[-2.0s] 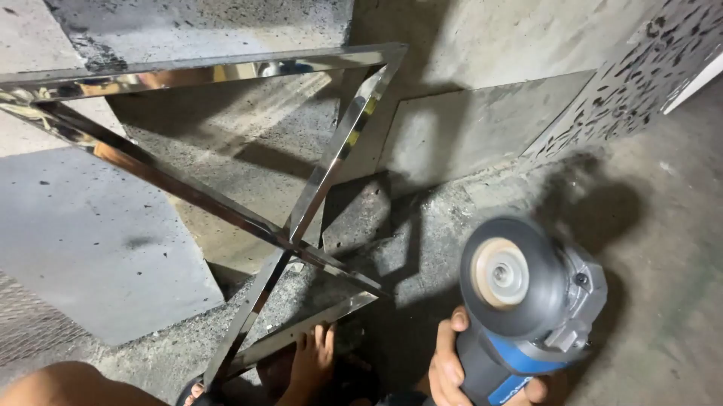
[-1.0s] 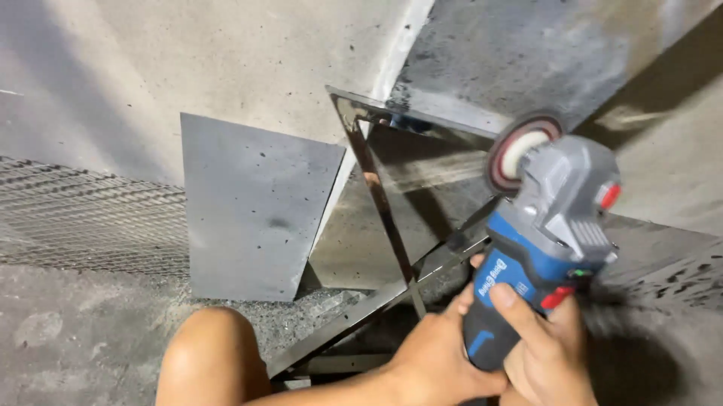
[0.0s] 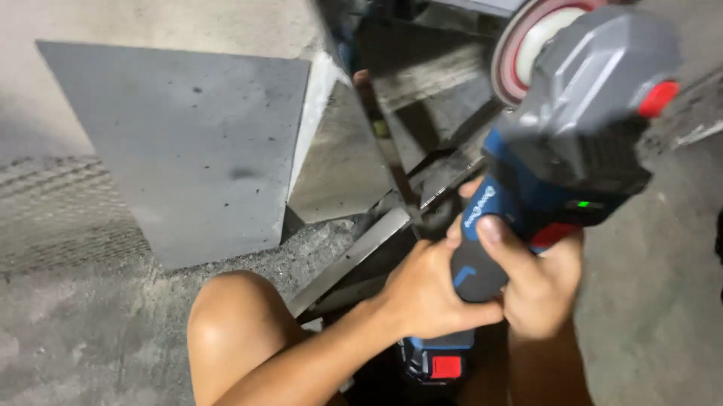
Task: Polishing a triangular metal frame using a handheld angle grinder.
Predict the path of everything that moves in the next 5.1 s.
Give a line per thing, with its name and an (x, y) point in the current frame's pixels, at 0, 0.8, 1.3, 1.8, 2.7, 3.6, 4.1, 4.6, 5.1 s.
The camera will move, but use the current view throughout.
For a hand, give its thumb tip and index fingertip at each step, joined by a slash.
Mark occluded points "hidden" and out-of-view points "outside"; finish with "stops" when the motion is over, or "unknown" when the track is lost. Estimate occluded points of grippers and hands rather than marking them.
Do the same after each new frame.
blue and gray cordless angle grinder: (554, 180) (498, 210) (488, 208) (488, 205) (494, 215) (496, 223) (502, 225) (507, 204) (512, 194)
left hand: (498, 311)/(479, 251) (462, 281)/(467, 279) (448, 288)/(453, 276) (451, 291)/(462, 269) (457, 303)/(463, 261) (462, 284)/(459, 242) (461, 290)/(461, 285) (464, 306)/(469, 282) (465, 295)/(487, 254)
right hand: (483, 219)/(476, 195) (434, 259)/(442, 232) (427, 258)/(439, 224) (429, 254)/(440, 227) (434, 260)/(449, 225) (434, 268)/(460, 223) (442, 265)/(464, 228) (439, 246)/(457, 217) (450, 233)/(456, 216)

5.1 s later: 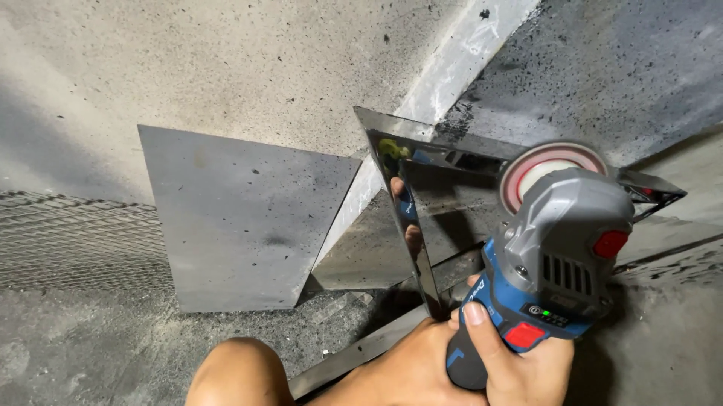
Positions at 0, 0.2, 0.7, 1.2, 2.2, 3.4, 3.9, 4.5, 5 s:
blue and gray cordless angle grinder: (547, 271) (546, 272) (550, 276) (554, 278) (564, 282) (562, 274) (536, 269) (533, 270) (506, 276)
left hand: (492, 390)/(514, 333) (497, 390)/(517, 329) (485, 397)/(493, 344) (498, 391)/(515, 336) (512, 388)/(529, 333) (502, 385)/(514, 333) (489, 390)/(499, 336) (469, 405)/(483, 358) (466, 404)/(476, 350)
right hand: (473, 307)/(479, 284) (472, 307)/(483, 283) (478, 305)/(487, 285) (484, 309)/(493, 286) (496, 310)/(502, 291) (489, 305)/(497, 281) (465, 305)/(477, 276) (456, 308)/(464, 289) (437, 322)/(447, 293)

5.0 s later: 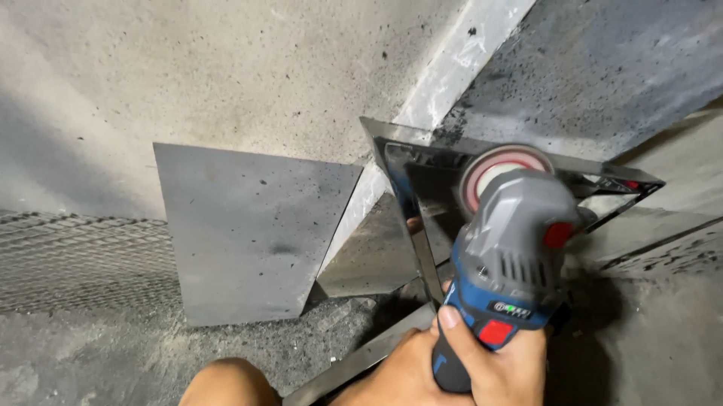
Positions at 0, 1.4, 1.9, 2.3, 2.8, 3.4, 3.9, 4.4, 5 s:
blue and gray cordless angle grinder: (508, 266) (523, 260) (499, 261) (538, 269) (531, 267) (515, 263) (515, 261) (519, 257) (510, 255)
left hand: (480, 385)/(485, 338) (483, 395)/(489, 357) (483, 391)/(495, 328) (496, 391)/(496, 333) (486, 394)/(483, 353) (464, 388)/(468, 346) (459, 385)/(456, 320) (463, 381)/(464, 343) (456, 378)/(458, 347)
right hand: (448, 313)/(455, 286) (458, 307)/(463, 288) (438, 310)/(449, 281) (476, 306)/(473, 290) (470, 306)/(475, 283) (452, 301)/(452, 280) (452, 298)/(451, 276) (460, 295)/(447, 281) (444, 296)/(441, 274)

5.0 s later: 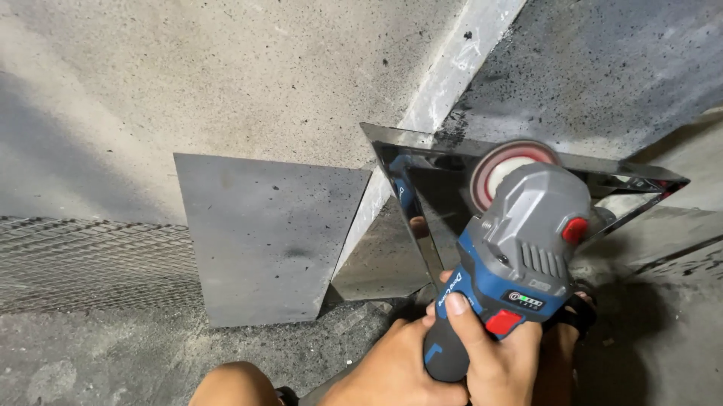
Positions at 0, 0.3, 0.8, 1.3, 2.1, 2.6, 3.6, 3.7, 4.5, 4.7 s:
blue and gray cordless angle grinder: (520, 259) (471, 260) (456, 255) (454, 247) (491, 255) (491, 262) (465, 265) (491, 265) (459, 267) (490, 268)
left hand: (466, 381)/(469, 352) (475, 375)/(479, 317) (455, 364)/(468, 313) (448, 371)/(462, 313) (448, 377)/(458, 339) (451, 383)/(460, 348) (454, 378)/(467, 328) (452, 383)/(458, 337) (461, 377)/(465, 320) (459, 380)/(457, 331)
right hand: (453, 300)/(451, 278) (419, 307)/(441, 262) (401, 307)/(412, 269) (393, 299)/(407, 265) (423, 298)/(430, 273) (428, 304)/(435, 286) (408, 311)/(422, 277) (425, 305)/(427, 286) (404, 313)/(418, 273) (427, 310)/(429, 282)

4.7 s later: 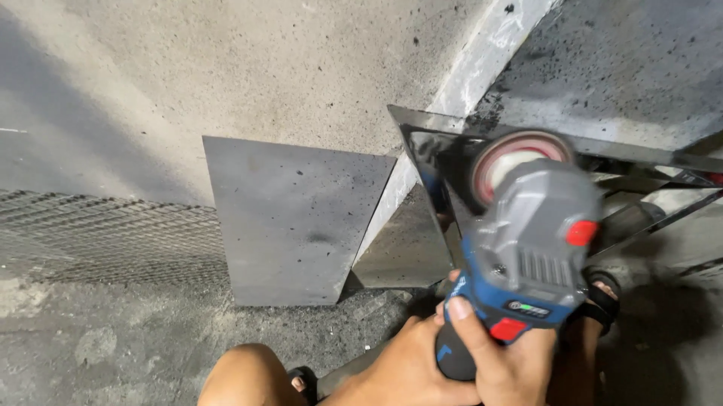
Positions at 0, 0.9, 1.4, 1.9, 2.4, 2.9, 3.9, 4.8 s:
blue and gray cordless angle grinder: (525, 266) (497, 272) (491, 265) (505, 263) (528, 264) (528, 265) (537, 262) (536, 265)
left hand: (487, 380)/(485, 329) (467, 332)/(492, 310) (498, 358)/(504, 312) (499, 364)/(503, 318) (506, 369)/(502, 321) (504, 371)/(501, 323) (500, 372)/(499, 321) (499, 378)/(494, 333)
right hand: (455, 306)/(458, 277) (434, 314)/(468, 276) (434, 306)/(472, 261) (441, 305)/(471, 261) (460, 302)/(485, 268) (464, 300)/(476, 275) stops

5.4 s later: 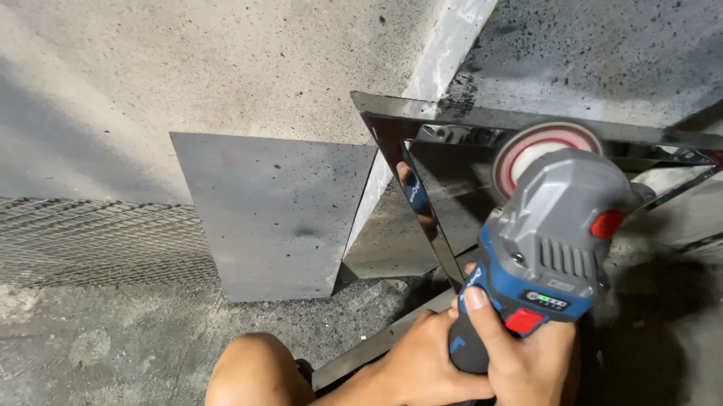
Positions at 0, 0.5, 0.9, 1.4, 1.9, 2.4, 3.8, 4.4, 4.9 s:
blue and gray cordless angle grinder: (543, 257) (549, 258) (551, 254) (561, 250) (544, 249) (544, 257) (578, 249) (566, 247) (572, 247)
left hand: (498, 380)/(490, 336) (504, 375)/(494, 333) (504, 377)/(493, 335) (515, 376)/(500, 330) (517, 369)/(508, 319) (524, 368)/(518, 324) (534, 367)/(522, 322) (536, 363)/(524, 318) (533, 365)/(525, 317)
right hand: (473, 292)/(484, 269) (478, 292)/(486, 267) (480, 290)/(486, 265) (488, 289)/(498, 261) (479, 289)/(489, 262) (483, 293)/(491, 265) (510, 283)/(521, 257) (498, 284)/(509, 262) (500, 283)/(511, 259)

